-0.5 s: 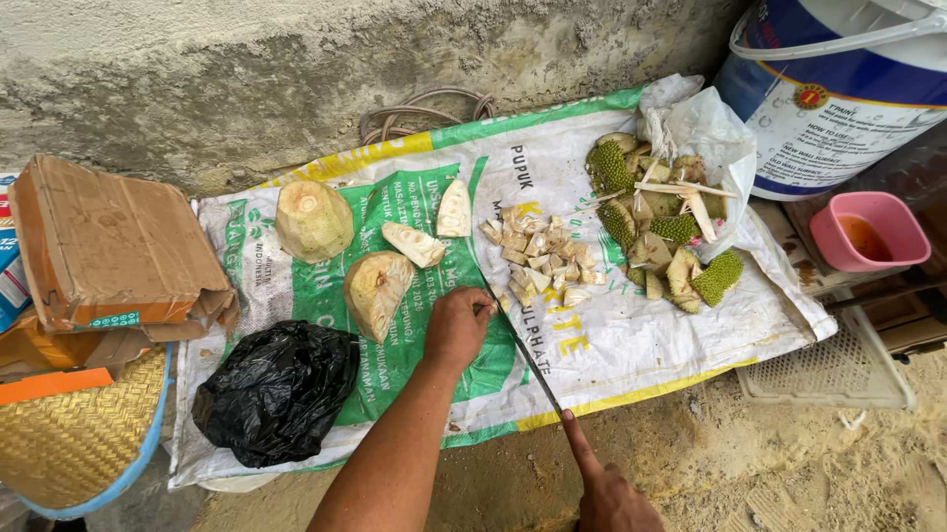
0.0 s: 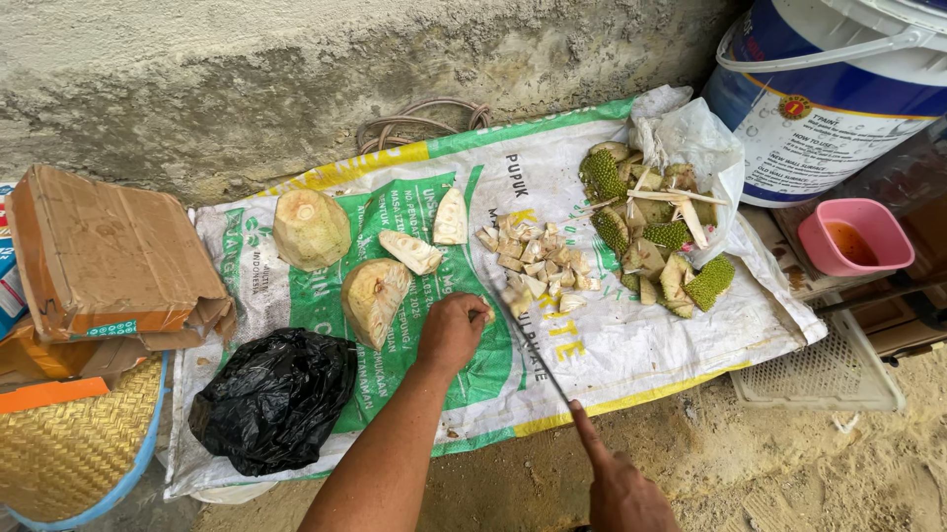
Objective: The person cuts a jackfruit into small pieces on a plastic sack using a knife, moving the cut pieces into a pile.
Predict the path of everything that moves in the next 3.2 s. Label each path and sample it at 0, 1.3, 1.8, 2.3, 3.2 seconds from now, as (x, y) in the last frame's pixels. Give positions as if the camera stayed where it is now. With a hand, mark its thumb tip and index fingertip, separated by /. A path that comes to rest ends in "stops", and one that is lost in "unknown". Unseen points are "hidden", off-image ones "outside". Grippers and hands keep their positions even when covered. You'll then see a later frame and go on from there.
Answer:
long kitchen knife: (536, 352) (514, 352) (502, 339) (526, 342) (512, 351)
right hand: (610, 474)/(583, 408) (568, 504)/(559, 416) (561, 472)/(546, 397) (593, 485)/(577, 408) (583, 497)/(564, 421)

